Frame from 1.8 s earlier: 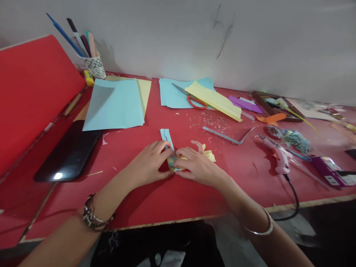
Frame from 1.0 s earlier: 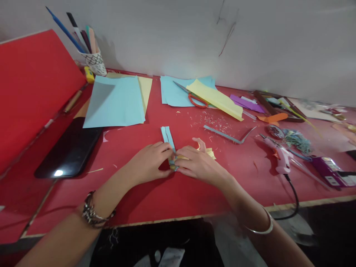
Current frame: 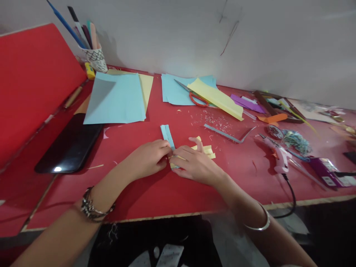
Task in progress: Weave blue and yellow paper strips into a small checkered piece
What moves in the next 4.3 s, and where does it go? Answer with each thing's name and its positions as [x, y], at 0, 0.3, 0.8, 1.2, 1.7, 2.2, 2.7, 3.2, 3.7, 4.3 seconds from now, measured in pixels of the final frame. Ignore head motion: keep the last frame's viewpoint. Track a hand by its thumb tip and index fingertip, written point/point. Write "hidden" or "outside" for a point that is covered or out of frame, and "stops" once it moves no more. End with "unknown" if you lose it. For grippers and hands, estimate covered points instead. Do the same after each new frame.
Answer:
woven blue and yellow paper strips: [174, 157] [176, 158] [179, 153] [180, 149] [182, 154] [183, 151] [185, 152] [187, 152] [186, 153] [183, 158]
left hand: [164, 158]/[169, 160] [173, 170]/[170, 156] [173, 158]/[170, 149] [177, 151]/[171, 157] [181, 157]/[176, 160] [178, 152]/[177, 158] [178, 154]/[177, 161] [180, 156]/[179, 162] [182, 156]/[176, 171] [182, 152]/[174, 169]
right hand: [175, 163]/[173, 164] [177, 166]/[175, 150] [181, 160]/[177, 148] [181, 156]/[181, 142] [182, 152]/[179, 152] [183, 146]/[182, 149] [188, 142]/[187, 150] [190, 141]/[189, 149] [188, 142]/[187, 151] [185, 145]/[185, 154]

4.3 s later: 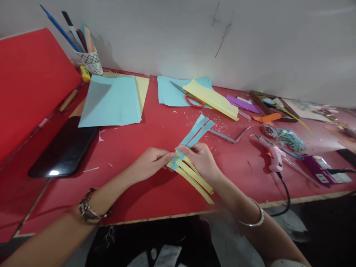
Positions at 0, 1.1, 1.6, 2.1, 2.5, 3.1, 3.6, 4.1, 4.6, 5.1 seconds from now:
woven blue and yellow paper strips: [178, 159] [179, 158] [180, 157] [181, 157] [181, 158] [179, 161] [179, 162] [171, 160] [172, 164] [172, 166]
left hand: [176, 153]/[169, 170] [180, 159]/[173, 167] [175, 151]/[172, 156] [175, 152]/[170, 158] [175, 153]/[173, 159] [176, 152]/[172, 163] [177, 155]/[168, 168] [167, 151]/[160, 163] [164, 156]/[154, 167] [167, 173]/[167, 166]
right hand: [180, 146]/[179, 155] [179, 146]/[175, 149] [182, 143]/[179, 149] [182, 143]/[180, 149] [183, 143]/[180, 149] [178, 148]/[177, 155] [178, 149]/[179, 156] [180, 157]/[175, 148] [199, 146]/[195, 145] [179, 178]/[175, 169]

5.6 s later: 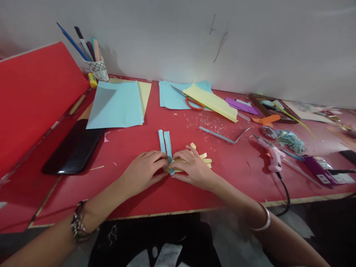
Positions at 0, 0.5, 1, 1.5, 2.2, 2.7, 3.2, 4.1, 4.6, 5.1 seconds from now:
right hand: [171, 174]/[171, 171] [172, 170]/[171, 171] [175, 166]/[173, 173] [172, 168]/[174, 173] [169, 147]/[166, 145] [174, 166]/[172, 163] [172, 165]/[171, 162] [173, 172]/[170, 165] [171, 171]/[170, 163] [169, 171]/[169, 165]

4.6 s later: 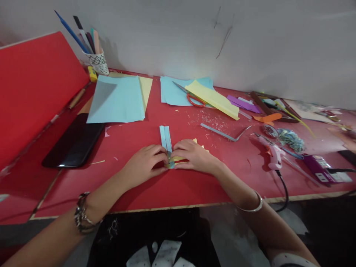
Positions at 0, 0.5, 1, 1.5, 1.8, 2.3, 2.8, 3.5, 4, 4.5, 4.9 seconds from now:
left hand: [167, 167]/[166, 166] [167, 167]/[165, 167] [175, 165]/[172, 153] [171, 165]/[174, 150] [172, 165]/[174, 150] [172, 168]/[174, 149] [170, 170]/[167, 161] [170, 168]/[168, 161] [169, 167]/[168, 161] [168, 166]/[168, 161] [166, 164]/[167, 161]
right hand: [172, 167]/[171, 159] [171, 167]/[170, 161] [174, 166]/[170, 146] [187, 158]/[184, 155] [190, 155]/[189, 158] [203, 156]/[194, 145] [179, 170]/[175, 155] [187, 167]/[187, 168] [187, 168]/[187, 166] [186, 175]/[185, 174] [189, 174]/[182, 166]

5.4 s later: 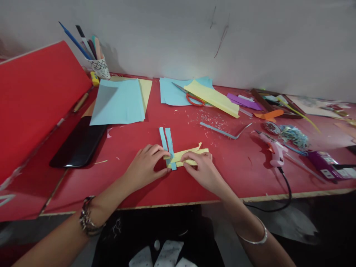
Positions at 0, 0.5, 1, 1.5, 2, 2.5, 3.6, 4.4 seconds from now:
woven blue and yellow paper strips: [172, 160] [173, 160] [172, 161] [172, 160] [172, 160] [172, 159] [174, 157] [175, 134]
left hand: [168, 167]/[169, 158] [167, 167]/[168, 159] [167, 168]/[167, 162] [168, 168]/[167, 161] [166, 169]/[167, 165] [167, 168]/[168, 164] [166, 165]/[169, 152] [172, 134]/[170, 142]
right hand: [186, 162]/[181, 164] [188, 159]/[183, 163] [171, 172]/[169, 165] [172, 169]/[171, 166] [173, 169]/[172, 168] [172, 167]/[173, 166] [174, 164]/[170, 151] [179, 129]/[180, 134]

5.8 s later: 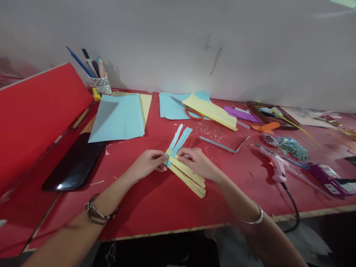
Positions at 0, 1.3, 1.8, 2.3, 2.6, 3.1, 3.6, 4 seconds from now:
left hand: [170, 157]/[168, 163] [166, 150]/[165, 157] [160, 155]/[155, 164] [160, 161]/[158, 156] [161, 159]/[163, 148] [161, 159]/[164, 146] [160, 162]/[166, 151] [164, 163]/[169, 156]
right hand: [177, 157]/[180, 163] [181, 157]/[183, 162] [188, 149]/[186, 150] [178, 166]/[175, 156] [179, 159]/[178, 154] [181, 158]/[179, 155] [199, 146]/[190, 145] [187, 165]/[192, 167]

